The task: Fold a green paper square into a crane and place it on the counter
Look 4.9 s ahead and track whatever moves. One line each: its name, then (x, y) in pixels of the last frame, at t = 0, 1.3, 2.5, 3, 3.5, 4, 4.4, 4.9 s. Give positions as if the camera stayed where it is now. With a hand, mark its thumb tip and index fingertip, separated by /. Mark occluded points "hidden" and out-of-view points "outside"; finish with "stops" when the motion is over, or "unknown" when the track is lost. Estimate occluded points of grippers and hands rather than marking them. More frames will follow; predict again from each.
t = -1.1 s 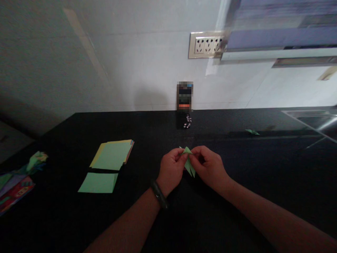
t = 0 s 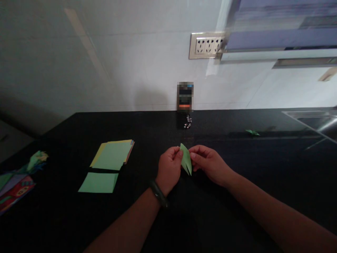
folded green origami paper: (186, 160) (190, 164) (190, 162) (190, 165) stops
left hand: (183, 151)/(186, 152) (194, 162)/(192, 154) (196, 162)/(191, 156) (190, 155)/(193, 157) (191, 156)/(192, 157) (191, 155)/(191, 158) (191, 154)/(191, 158) (190, 155)/(192, 161)
right hand: (189, 155)/(188, 156) (189, 159)/(190, 160) (190, 157)/(194, 159) (193, 155)/(191, 153) (194, 154)/(188, 153) (194, 155)/(187, 154) (194, 154)/(188, 156) (195, 154)/(190, 159)

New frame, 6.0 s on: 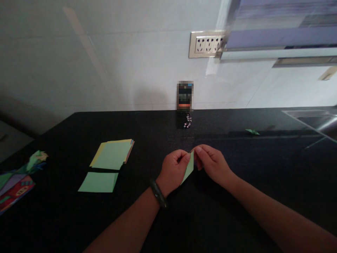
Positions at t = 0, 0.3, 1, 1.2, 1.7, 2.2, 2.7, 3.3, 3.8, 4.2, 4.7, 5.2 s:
folded green origami paper: (189, 167) (190, 167) (188, 157) (188, 154) (191, 160) (191, 161) (191, 162) (192, 164) (193, 158) (194, 156) (197, 157) (197, 154)
left hand: (191, 155)/(191, 161) (192, 158)/(193, 160) (189, 156)/(178, 138) (191, 153)/(190, 152) (197, 159)/(193, 163) (194, 157)/(191, 162) (193, 155)/(192, 161) (193, 155)/(193, 164) (196, 159)/(198, 161) (196, 161)/(198, 161) (200, 167)/(203, 171) (197, 165)/(198, 169)
right hand: (195, 149)/(194, 158) (193, 152)/(194, 157) (189, 158)/(192, 162) (188, 155)/(192, 159) (191, 155)/(190, 155) (191, 155)/(193, 157) (192, 153)/(194, 155) (193, 152)/(196, 157) (195, 148)/(197, 152) (194, 149)/(199, 156) (196, 147)/(199, 157) (198, 145)/(200, 154)

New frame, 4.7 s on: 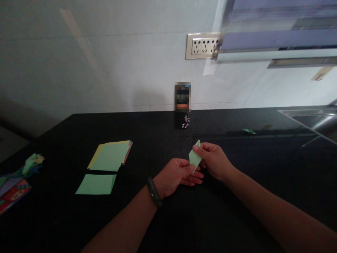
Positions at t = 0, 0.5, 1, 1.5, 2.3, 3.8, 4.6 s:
left hand: (197, 167)/(201, 171) (195, 165)/(196, 169) (195, 164)/(194, 170) (193, 160)/(193, 166) (194, 162)/(193, 166) (193, 160)/(194, 162) (196, 164)/(196, 168)
right hand: (193, 146)/(197, 156) (195, 145)/(198, 154) (193, 146)/(199, 156) (192, 147)/(196, 158) (188, 154)/(190, 159) (188, 154)/(188, 158) (189, 155)/(191, 158)

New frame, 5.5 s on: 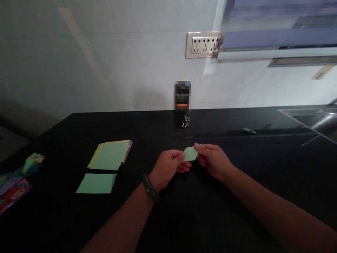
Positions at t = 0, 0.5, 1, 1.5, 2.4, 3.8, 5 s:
folded green origami paper: (190, 153) (186, 161) (187, 163) stops
left hand: (186, 155)/(190, 160) (177, 155)/(178, 158) (185, 165)/(186, 168) (186, 167)/(186, 167) (184, 162)/(184, 166) (184, 164)/(186, 168) (187, 173)/(189, 171)
right hand: (194, 144)/(198, 156) (193, 160)/(195, 161) (193, 163)/(190, 165) (192, 167)/(190, 169) (191, 162)/(192, 165) (192, 164)/(192, 167) (197, 170)/(189, 166)

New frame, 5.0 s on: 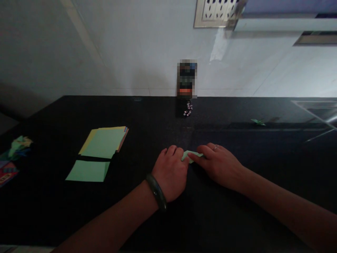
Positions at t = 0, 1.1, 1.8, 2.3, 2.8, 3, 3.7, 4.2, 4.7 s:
left hand: (187, 165)/(190, 162) (180, 161)/(187, 156) (183, 163)/(188, 162) (179, 156)/(187, 159) (182, 156)/(185, 158) (184, 158)/(186, 159) (182, 154)/(182, 156) (181, 155)/(180, 156) (180, 156)/(180, 158)
right hand: (199, 162)/(190, 157) (196, 163)/(185, 157) (192, 162)/(189, 161) (191, 161)/(187, 160) (191, 159)/(187, 161) (194, 157)/(189, 159) (191, 156)/(191, 159) stops

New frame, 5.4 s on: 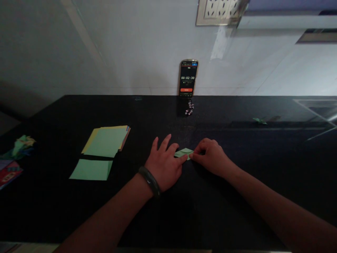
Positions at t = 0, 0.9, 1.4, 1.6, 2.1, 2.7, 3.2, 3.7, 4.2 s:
left hand: (181, 164)/(188, 157) (182, 163)/(187, 157) (183, 151)/(180, 162) (183, 155)/(181, 153) (186, 160)/(187, 163) (186, 157)/(187, 161) (185, 156)/(185, 159) (188, 160)/(189, 160) (185, 164)/(187, 162)
right hand: (192, 155)/(196, 157) (194, 155)/(192, 157) (195, 152)/(191, 146) (195, 152)/(192, 152) (194, 160)/(190, 159) (193, 157)/(191, 161) (194, 155)/(195, 158) (193, 155)/(195, 157) (195, 155)/(197, 156)

